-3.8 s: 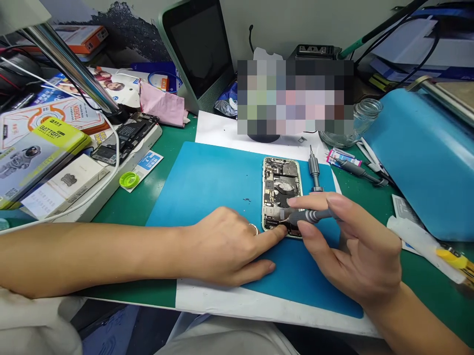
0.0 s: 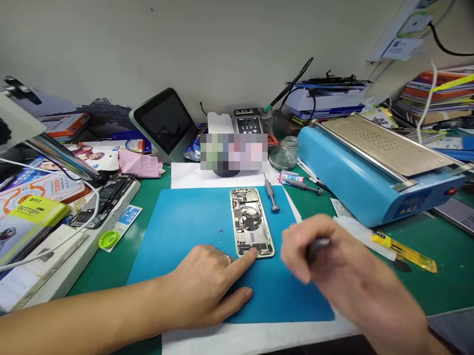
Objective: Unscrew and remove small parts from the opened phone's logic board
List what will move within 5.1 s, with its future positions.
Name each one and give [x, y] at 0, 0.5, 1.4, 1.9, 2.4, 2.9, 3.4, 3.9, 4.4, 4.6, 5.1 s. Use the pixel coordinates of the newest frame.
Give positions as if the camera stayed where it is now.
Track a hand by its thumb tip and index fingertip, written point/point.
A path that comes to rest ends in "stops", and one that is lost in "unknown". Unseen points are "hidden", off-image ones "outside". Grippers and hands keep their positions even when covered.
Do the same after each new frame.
gray precision screwdriver with silver rings: [317, 247] [326, 233] [301, 225] [304, 227] [330, 238] [296, 224] [280, 223] [265, 226] [262, 224] stops
right hand: [332, 236]/[290, 242] [347, 212]/[312, 198] [292, 240]/[295, 217] [330, 213]/[299, 246] [295, 222]/[324, 256] [285, 233]/[279, 233] [267, 229]/[282, 182] [253, 233]/[254, 222] [249, 231]/[250, 221] [247, 234]/[250, 223] [248, 234]/[247, 224]

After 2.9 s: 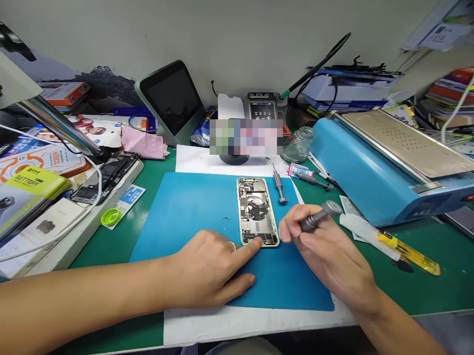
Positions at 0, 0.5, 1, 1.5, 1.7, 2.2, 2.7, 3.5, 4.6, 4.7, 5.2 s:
gray precision screwdriver with silver rings: [315, 219] [300, 217] [279, 218] [276, 216] [274, 217] [273, 218] [272, 215] [266, 220] stops
right hand: [302, 227]/[294, 226] [282, 221]/[307, 173] [265, 224]/[269, 213] [261, 222]/[264, 212] [259, 224]/[262, 213] [258, 224]/[259, 214] [261, 224]/[275, 196] [263, 229]/[269, 203] [266, 225]/[271, 202] [268, 226]/[271, 200] [266, 228]/[269, 205]

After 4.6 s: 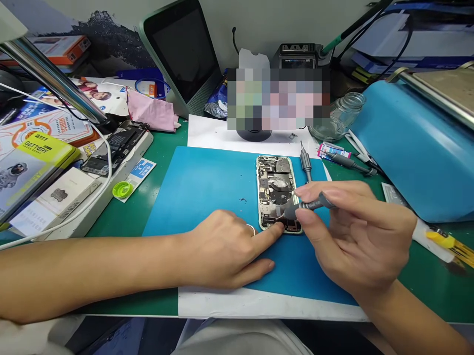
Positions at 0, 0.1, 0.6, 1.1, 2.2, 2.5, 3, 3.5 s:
gray precision screwdriver with silver rings: [305, 206] [307, 206] [303, 207] [304, 205] [301, 205] [343, 196] [344, 203] [339, 203]
right hand: [298, 212]/[323, 184] [301, 213]/[326, 181] [298, 216]/[321, 188] [309, 214]/[322, 185] [293, 217]/[321, 184] [323, 202]/[378, 163] [322, 207]/[373, 171] [320, 208]/[372, 170]

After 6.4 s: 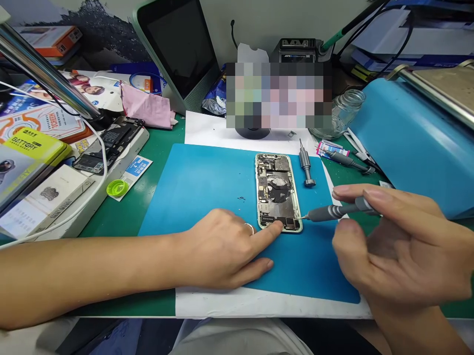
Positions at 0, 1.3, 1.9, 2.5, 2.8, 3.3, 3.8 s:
gray precision screwdriver with silver rings: [335, 211] [332, 211] [336, 213] [333, 213] [343, 208] [315, 217] [314, 205]
right hand: [325, 215]/[370, 193] [332, 210]/[364, 187] [331, 214]/[353, 189] [328, 217]/[334, 200] [328, 214]/[358, 184] [313, 194]/[305, 177] [312, 199]/[304, 180]

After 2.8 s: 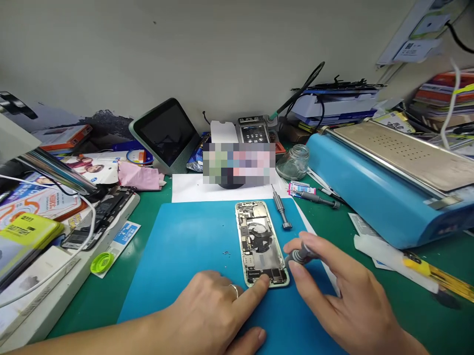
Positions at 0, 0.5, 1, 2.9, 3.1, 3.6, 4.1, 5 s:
gray precision screwdriver with silver rings: [300, 255] [289, 263] [288, 248] [307, 212] [310, 208] [293, 215] [303, 208] [322, 203]
right hand: [296, 260]/[298, 234] [283, 238]/[274, 221] [284, 242]/[275, 223] [300, 207]/[289, 211] [298, 206]/[291, 200] [300, 209]/[280, 207] [307, 204]/[284, 203] [313, 197]/[299, 193]

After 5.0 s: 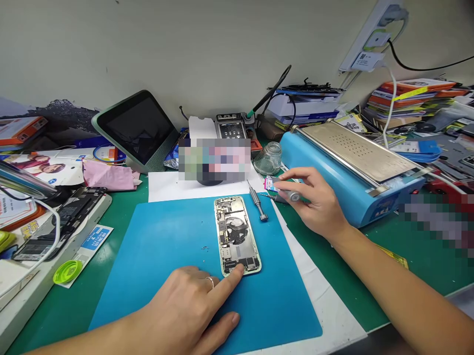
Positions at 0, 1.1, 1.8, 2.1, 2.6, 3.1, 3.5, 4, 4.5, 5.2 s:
gray precision screwdriver with silver rings: [290, 195] [267, 200] [267, 200] [267, 200] [267, 200] [267, 200] hidden hidden hidden hidden
dark gray precision screwdriver: [281, 199] [293, 204] [296, 182] [298, 182] [286, 192] [276, 202] hidden hidden hidden hidden
right hand: [283, 190]/[271, 187] [284, 184]/[281, 179] [293, 174]/[284, 168] [294, 173]/[283, 169] [276, 191]/[268, 185] [274, 189]/[266, 185] [251, 190]/[250, 178] [240, 192]/[240, 178] [233, 196]/[236, 184] [237, 189]/[240, 180]

